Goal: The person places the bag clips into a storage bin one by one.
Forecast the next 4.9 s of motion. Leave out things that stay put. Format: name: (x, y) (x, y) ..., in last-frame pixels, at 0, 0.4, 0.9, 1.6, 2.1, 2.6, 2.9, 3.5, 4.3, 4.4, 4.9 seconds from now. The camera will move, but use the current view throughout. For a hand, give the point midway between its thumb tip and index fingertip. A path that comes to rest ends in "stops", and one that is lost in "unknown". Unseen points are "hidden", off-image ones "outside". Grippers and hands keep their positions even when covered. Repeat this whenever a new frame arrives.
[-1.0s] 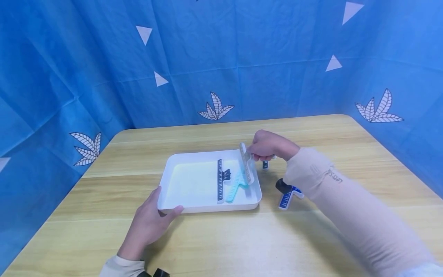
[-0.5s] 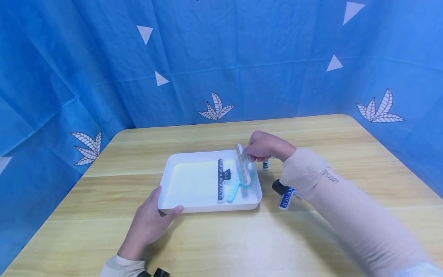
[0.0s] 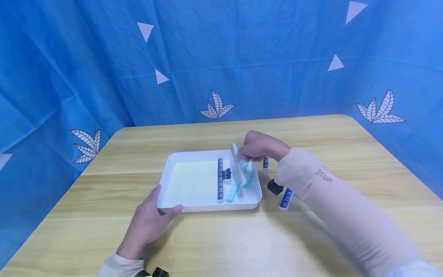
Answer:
light gray bag clip: (237, 165) (233, 167) (227, 169) (221, 171) (216, 174) (214, 175) (213, 176) (209, 179) (205, 181) stops
right hand: (239, 158) (235, 158) (230, 160) (223, 162) (219, 165) (216, 167) (214, 168) (212, 172) (212, 174) (212, 174) (217, 173)

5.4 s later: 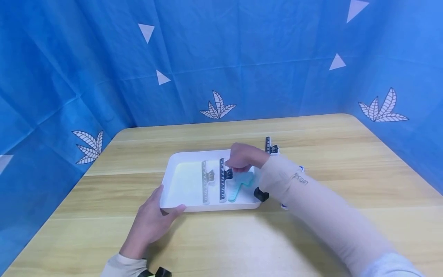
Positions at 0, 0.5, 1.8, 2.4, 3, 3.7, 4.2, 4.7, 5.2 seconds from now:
right hand: (227, 169) (237, 163) (263, 152) (274, 151) stops

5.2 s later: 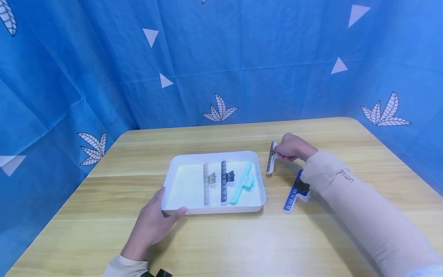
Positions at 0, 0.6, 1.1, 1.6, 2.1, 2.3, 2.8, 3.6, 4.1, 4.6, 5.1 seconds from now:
black bag clip: (272, 157) (270, 157) (269, 155) (267, 154) (265, 153) (265, 153) (263, 153) (260, 152) (257, 154) (255, 154) (254, 156)
right hand: (276, 154) (274, 153) (272, 153) (270, 151) (269, 149) (268, 149) (267, 149) (262, 150) (261, 151) (258, 151) (256, 152)

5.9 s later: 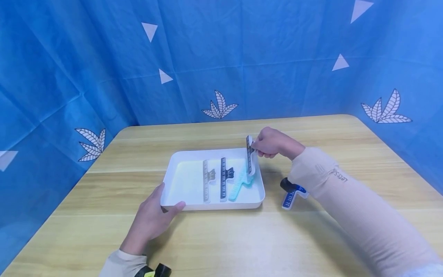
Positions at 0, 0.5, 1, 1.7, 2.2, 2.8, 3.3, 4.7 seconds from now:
black bag clip: (250, 155) (248, 156) (247, 159) (245, 161) (245, 163) (244, 168) (242, 169) (229, 176)
right hand: (252, 151) (250, 152) (248, 154) (247, 157) (246, 158) (245, 162) (243, 164) (235, 172)

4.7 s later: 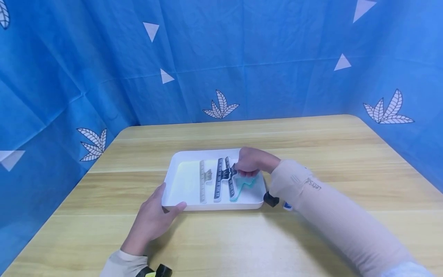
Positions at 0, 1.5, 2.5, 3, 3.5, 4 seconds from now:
right hand: (237, 173) (242, 173) (266, 165) (278, 166) (289, 171) (298, 175)

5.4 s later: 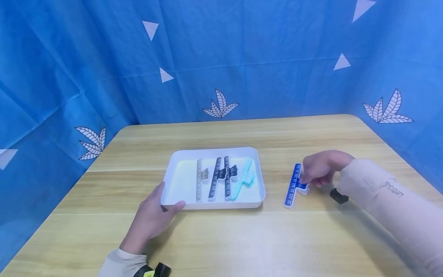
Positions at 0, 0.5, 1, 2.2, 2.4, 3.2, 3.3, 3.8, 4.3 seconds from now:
dark blue bag clip: (295, 184) (290, 170) (290, 168) (290, 163) (289, 163) (288, 164) (289, 164) (285, 161) (284, 160)
right hand: (305, 186) (300, 172) (299, 171) (292, 163) (292, 163) (291, 162) (290, 162) stops

